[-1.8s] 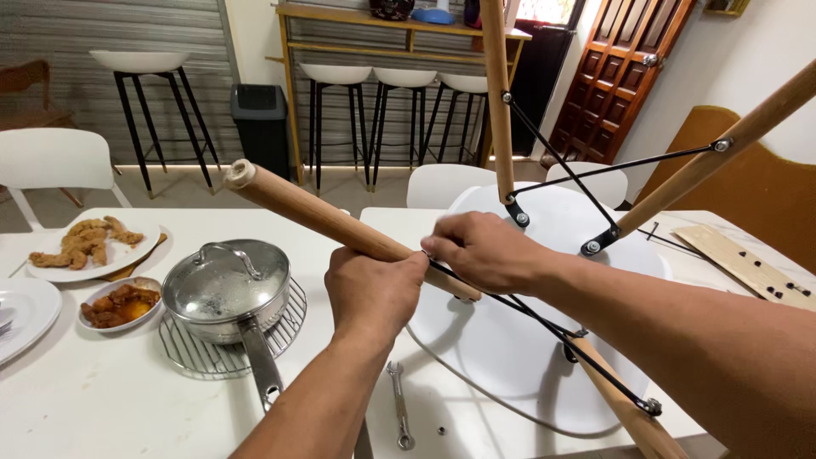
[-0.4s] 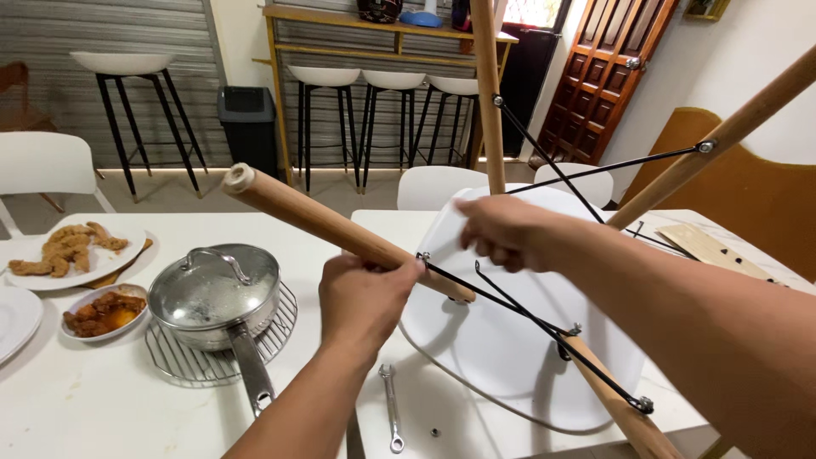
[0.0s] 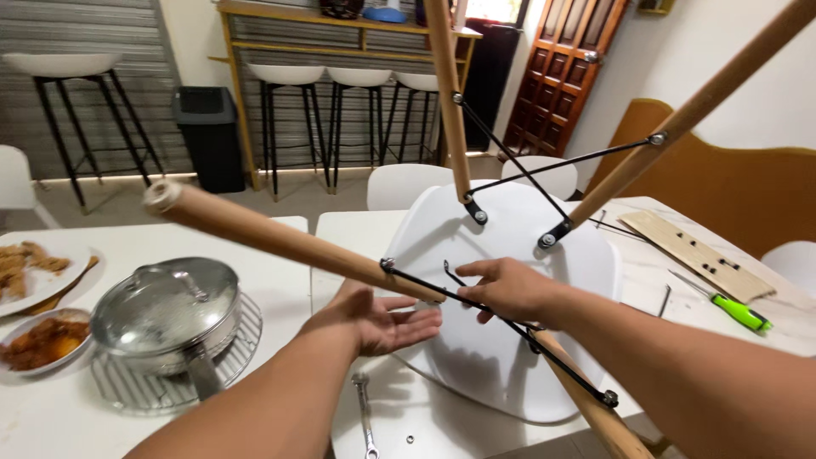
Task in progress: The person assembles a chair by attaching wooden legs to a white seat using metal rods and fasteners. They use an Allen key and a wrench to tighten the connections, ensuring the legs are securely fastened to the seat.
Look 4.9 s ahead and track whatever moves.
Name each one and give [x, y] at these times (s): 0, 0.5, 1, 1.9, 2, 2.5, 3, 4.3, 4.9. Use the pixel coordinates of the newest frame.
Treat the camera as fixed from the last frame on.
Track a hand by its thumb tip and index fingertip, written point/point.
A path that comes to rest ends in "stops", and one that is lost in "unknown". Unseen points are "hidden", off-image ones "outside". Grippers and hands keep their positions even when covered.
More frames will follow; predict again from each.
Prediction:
white chair with wooden legs: [504, 287] [498, 287] [494, 282] [493, 276] [488, 281] [485, 276] [484, 274] [479, 278] [481, 284]
left hand: [384, 271]/[412, 303] [416, 277]/[421, 286] [402, 279]/[407, 279] [428, 270]/[424, 294] [444, 270]/[432, 301] [444, 263]/[428, 288] [433, 264]/[432, 289] [413, 427]/[415, 431] [427, 433]/[421, 427]
right hand: [462, 292]/[457, 276] [462, 295]/[453, 281] [465, 295]/[450, 284] [467, 298]/[450, 290] [460, 291]/[447, 289] [463, 288]/[452, 286] [462, 287]/[453, 285] [616, 392]/[606, 381] [525, 450]/[515, 436]

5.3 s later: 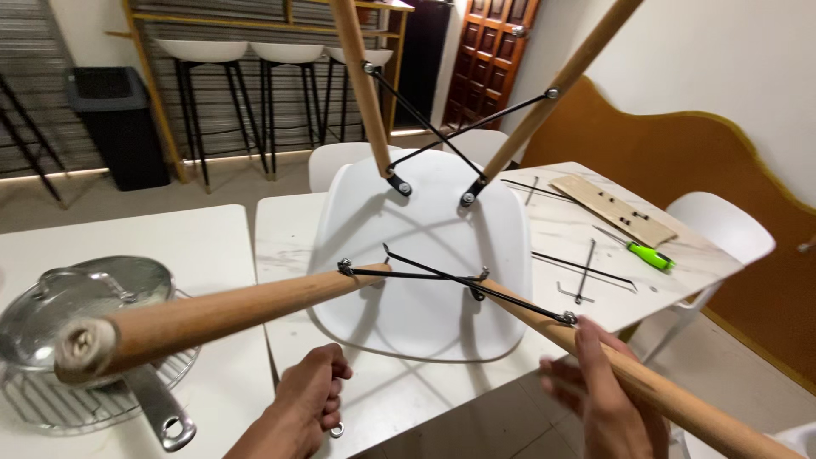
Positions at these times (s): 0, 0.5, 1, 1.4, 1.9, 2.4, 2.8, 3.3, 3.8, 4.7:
white chair with wooden legs: [421, 250] [409, 239] [420, 249] [416, 249] [410, 245] [393, 249] [383, 247] stops
black metal cross brace: [585, 269] [585, 269] [585, 269] [585, 269] [585, 269] [585, 269] [585, 269] [568, 255] [613, 226] [631, 133]
left hand: [342, 366]/[338, 376] [344, 362]/[344, 369] [344, 349]/[345, 358] [352, 253]/[345, 276] [358, 264]/[359, 274] [385, 294]/[391, 304] [416, 339]/[422, 352] [516, 298]/[509, 299] [522, 260]/[511, 240] [522, 238]/[509, 238]
right hand: [583, 338]/[583, 328] [592, 269]/[581, 276] [635, 258]/[619, 263] [652, 234]/[630, 239] [605, 191]/[594, 208] [564, 157]/[557, 164] [580, 211]/[570, 214] [594, 271]/[583, 261] [615, 228]/[609, 228] [633, 140]/[621, 160]

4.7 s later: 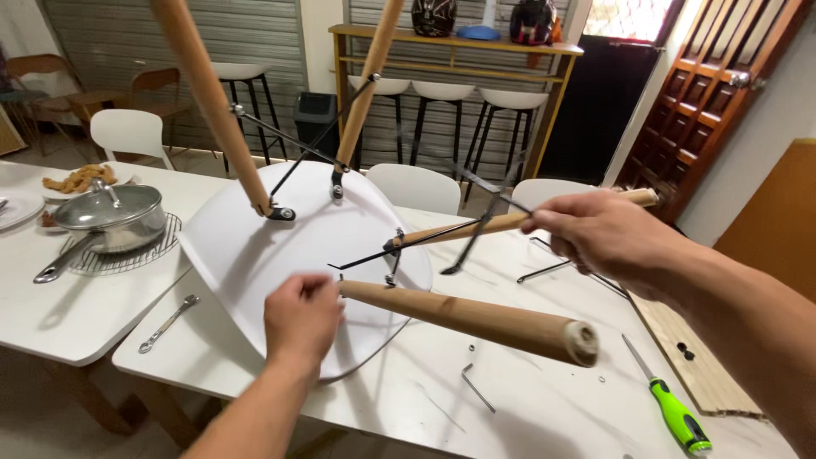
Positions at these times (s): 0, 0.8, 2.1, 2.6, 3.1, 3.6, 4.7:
white chair with wooden legs: [303, 258] [303, 258] [296, 260] [296, 258] [292, 255] [285, 253] [279, 255]
black metal cross brace: [495, 195] [407, 134] [347, 194] [324, 202] [319, 199] [321, 209] [314, 208]
left hand: [336, 287]/[335, 284] [373, 180]/[391, 195] [271, 213]/[264, 195] [278, 209]/[275, 206] [278, 211]/[276, 206] [325, 268]/[320, 255] [342, 271]/[341, 279]
right hand: [536, 212]/[525, 239] [459, 149]/[448, 172] [338, 192]/[345, 206] [312, 204]/[323, 214] [307, 200]/[317, 213] [313, 209]/[314, 220] [305, 202]/[306, 219]

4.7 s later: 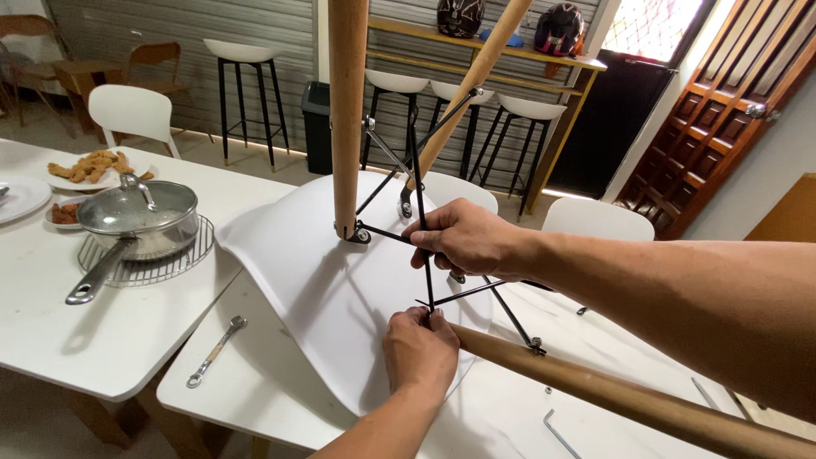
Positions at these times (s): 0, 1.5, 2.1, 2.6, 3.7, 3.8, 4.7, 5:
black metal cross brace: [425, 242] [425, 249] [429, 252] [434, 249] [432, 251] [427, 258] [411, 262] [411, 268]
left hand: [437, 310]/[427, 317] [409, 324]/[408, 329] [419, 319]/[432, 324] [421, 321]/[433, 322] [421, 324]/[437, 323] [411, 315]/[430, 324] [407, 320]/[421, 321] [421, 320]/[430, 323]
right hand: [411, 233]/[404, 251] [430, 261]/[426, 268] [435, 262]/[430, 273] [430, 261]/[444, 268] [427, 262]/[430, 267] [422, 271]/[426, 275] [430, 305]/[424, 299] [450, 294]/[426, 297]

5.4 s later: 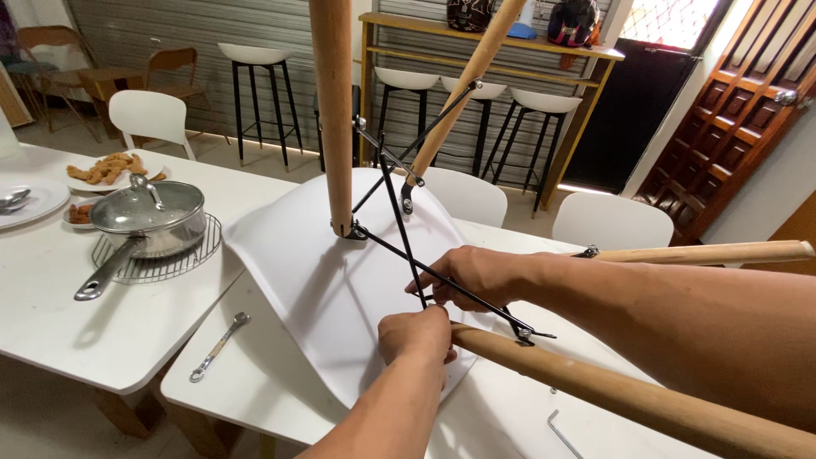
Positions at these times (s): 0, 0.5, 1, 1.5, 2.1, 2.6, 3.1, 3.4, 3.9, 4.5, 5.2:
white chair with wooden legs: [357, 283] [354, 283] [356, 284] [361, 278] [370, 279] [377, 275] [375, 276] [378, 281] [379, 276] [388, 277] [396, 282]
black metal cross brace: [413, 261] [405, 264] [403, 263] [407, 257] [404, 258] [380, 279] [378, 276] [377, 268] [382, 266] [386, 260] [379, 263]
left hand: [437, 318]/[442, 330] [443, 308]/[433, 322] [433, 307]/[431, 312] [420, 315]/[425, 311] [426, 313]/[430, 308] [423, 317]/[427, 313] [416, 312]/[420, 320] [420, 319]/[425, 328] [426, 317]/[431, 328] [432, 305]/[418, 318] [420, 322]/[426, 337]
right hand: [465, 296]/[411, 291] [454, 295]/[417, 295] [459, 302]/[415, 292] [459, 302]/[429, 301] [460, 296]/[432, 308] [461, 308]/[437, 312] [459, 307]/[431, 313] [454, 316]/[442, 323] [463, 309]/[433, 310] [570, 404]/[573, 395] [582, 342]/[582, 338]

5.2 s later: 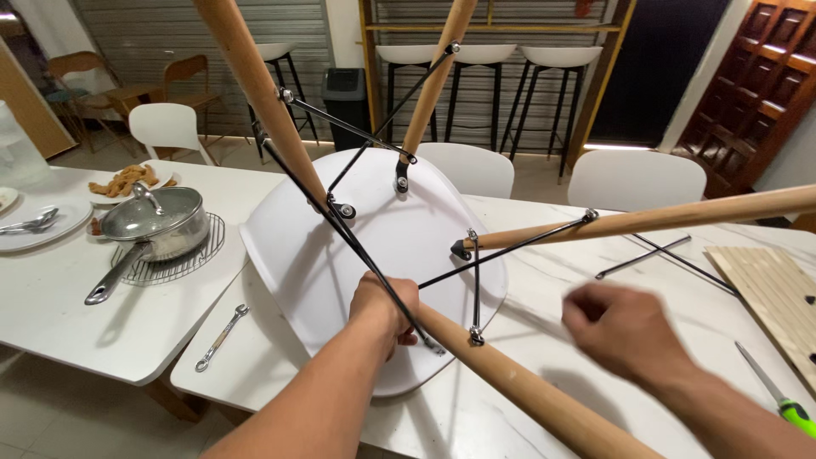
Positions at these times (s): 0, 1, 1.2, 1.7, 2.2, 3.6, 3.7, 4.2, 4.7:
left hand: [398, 298]/[406, 311] [412, 296]/[386, 294] [413, 290]/[387, 294] [416, 289]/[387, 294] [410, 295]/[386, 300] [407, 300]/[379, 298] [405, 299]/[380, 296] [398, 291]/[392, 297] [392, 290]/[396, 303]
right hand: [562, 305]/[565, 301] [400, 278]/[397, 277] [402, 279]/[397, 280] [404, 283]/[402, 284] [410, 272]/[409, 277] [389, 280]/[409, 289] [393, 281]/[416, 287] [389, 208]/[399, 228] [594, 327]/[597, 338]

